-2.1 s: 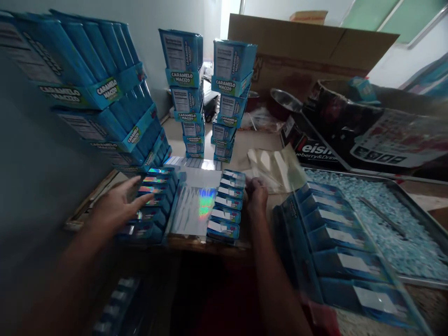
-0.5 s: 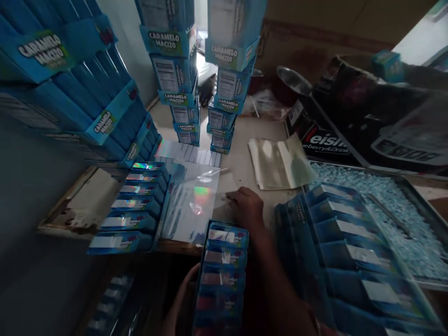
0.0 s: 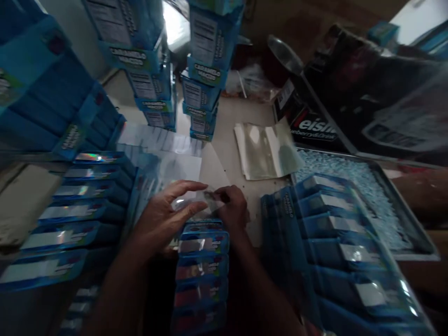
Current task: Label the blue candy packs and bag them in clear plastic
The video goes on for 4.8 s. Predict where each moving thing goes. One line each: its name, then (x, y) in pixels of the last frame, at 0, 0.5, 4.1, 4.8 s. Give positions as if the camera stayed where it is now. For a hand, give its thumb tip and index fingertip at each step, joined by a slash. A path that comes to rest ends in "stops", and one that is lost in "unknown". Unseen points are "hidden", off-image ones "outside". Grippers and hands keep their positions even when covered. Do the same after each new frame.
tray of blue candy packs: (201, 278) (201, 278) (222, 288) (219, 289)
clear plastic bag: (199, 198) (213, 205) (220, 229) (219, 233)
left hand: (210, 200)/(208, 188) (197, 203)/(192, 204) (191, 262)/(195, 257) (194, 270)/(193, 268)
right hand: (216, 194)/(216, 196) (227, 224)/(222, 225) (250, 252)/(244, 261) (249, 252)/(250, 262)

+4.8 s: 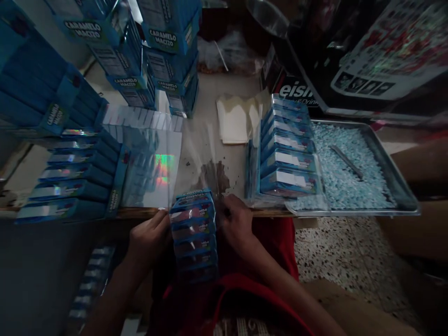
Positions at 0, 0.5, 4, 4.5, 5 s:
tray of blue candy packs: (195, 237) (203, 238) (334, 142) stops
tray of blue candy packs: (76, 175) (76, 175) (115, 203) (167, 211) (166, 213)
clear plastic bag: (196, 196) (200, 213) (340, 135) stops
right hand: (222, 210)/(223, 217) (229, 246)/(229, 247) (212, 141)/(214, 144) (196, 167)/(192, 167) (182, 148)/(186, 150)

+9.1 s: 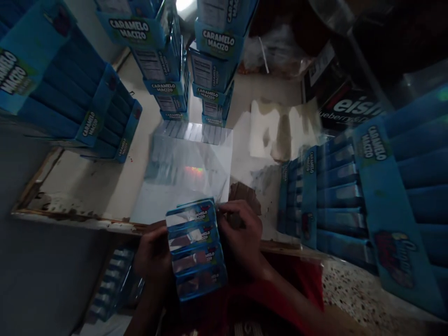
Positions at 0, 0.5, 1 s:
tray of blue candy packs: (196, 248) (206, 260) (224, 271)
clear plastic bag: (199, 210) (207, 232) (228, 254)
right hand: (222, 214)/(219, 213) (234, 248)/(233, 256) outside/(260, 335)

